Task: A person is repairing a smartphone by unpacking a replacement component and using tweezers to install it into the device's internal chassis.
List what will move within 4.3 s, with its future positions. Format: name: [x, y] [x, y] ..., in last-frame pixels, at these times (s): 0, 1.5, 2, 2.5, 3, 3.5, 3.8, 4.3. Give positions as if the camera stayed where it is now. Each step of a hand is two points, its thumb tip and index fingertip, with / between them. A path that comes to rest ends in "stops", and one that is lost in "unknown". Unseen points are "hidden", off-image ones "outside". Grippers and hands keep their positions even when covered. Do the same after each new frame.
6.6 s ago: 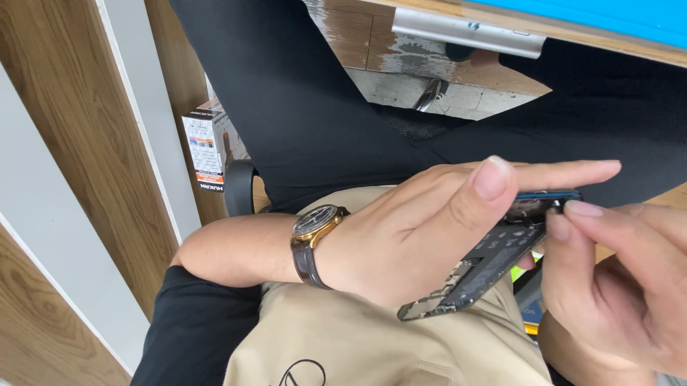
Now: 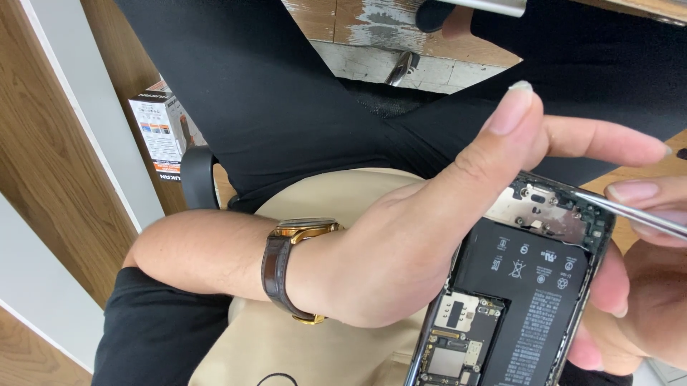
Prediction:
opened smartphone chassis: [513, 295] [523, 326] [511, 334] [502, 320] [487, 305] [522, 283] [604, 268] outside
metal tweezers: [633, 214] outside outside outside outside outside outside hidden
left hand: [564, 47]/outside [647, 152]/outside [599, 119]/outside unknown
right hand: [635, 198]/[617, 225] outside outside outside outside outside/[595, 244] outside/[613, 216] outside

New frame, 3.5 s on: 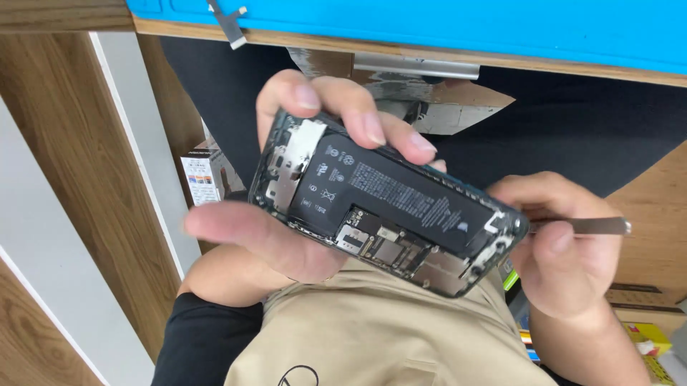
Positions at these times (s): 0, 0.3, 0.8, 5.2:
opened smartphone chassis: [386, 204] [418, 186] [474, 186] outside
black charging port flex cable: [223, 16] [223, 16] [223, 16] [567, 202]
left hand: [195, 228]/[315, 114] [261, 271]/[312, 122] [220, 170]/[409, 72] [606, 4]/outside
right hand: [554, 230]/[495, 207] [534, 227]/[488, 182] [598, 197]/[556, 145] [620, 205]/[642, 229]

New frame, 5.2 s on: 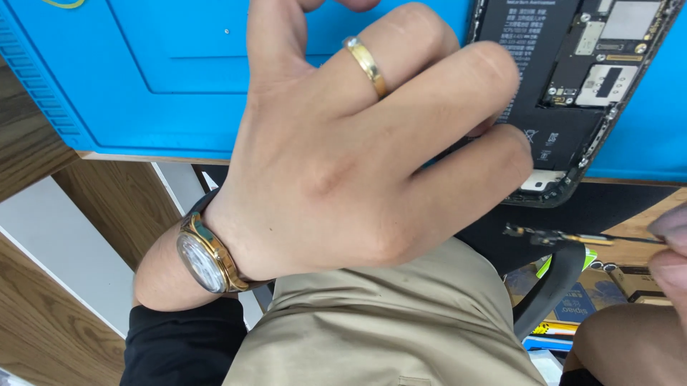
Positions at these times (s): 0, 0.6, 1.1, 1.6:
black charging port flex cable: [574, 238] [562, 197] [553, 201] [548, 185]
left hand: [492, 158]/[445, 122] [467, 130]/[442, 106] [479, 115]/[464, 100] [446, 174]/[449, 159]
right hand: [642, 242]/[671, 269] [595, 205]/[613, 200] [580, 212]/[594, 210] [564, 195]/[594, 174]

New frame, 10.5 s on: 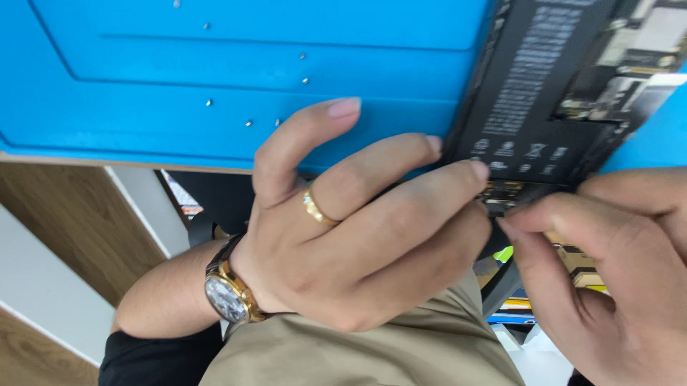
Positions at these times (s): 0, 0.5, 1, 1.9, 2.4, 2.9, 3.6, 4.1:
black charging port flex cable: [526, 194] [578, 225] stops
metal tweezers: hidden hidden hidden [620, 240] [626, 244] [612, 209] [603, 200] [595, 187]
left hand: [455, 200]/[452, 219] [507, 216]/[522, 211] [459, 192]/[474, 207] [463, 222]/[463, 233] [472, 282]/[458, 273] [491, 232]/[475, 227] [469, 216]/[478, 206] [464, 207]/[491, 202]

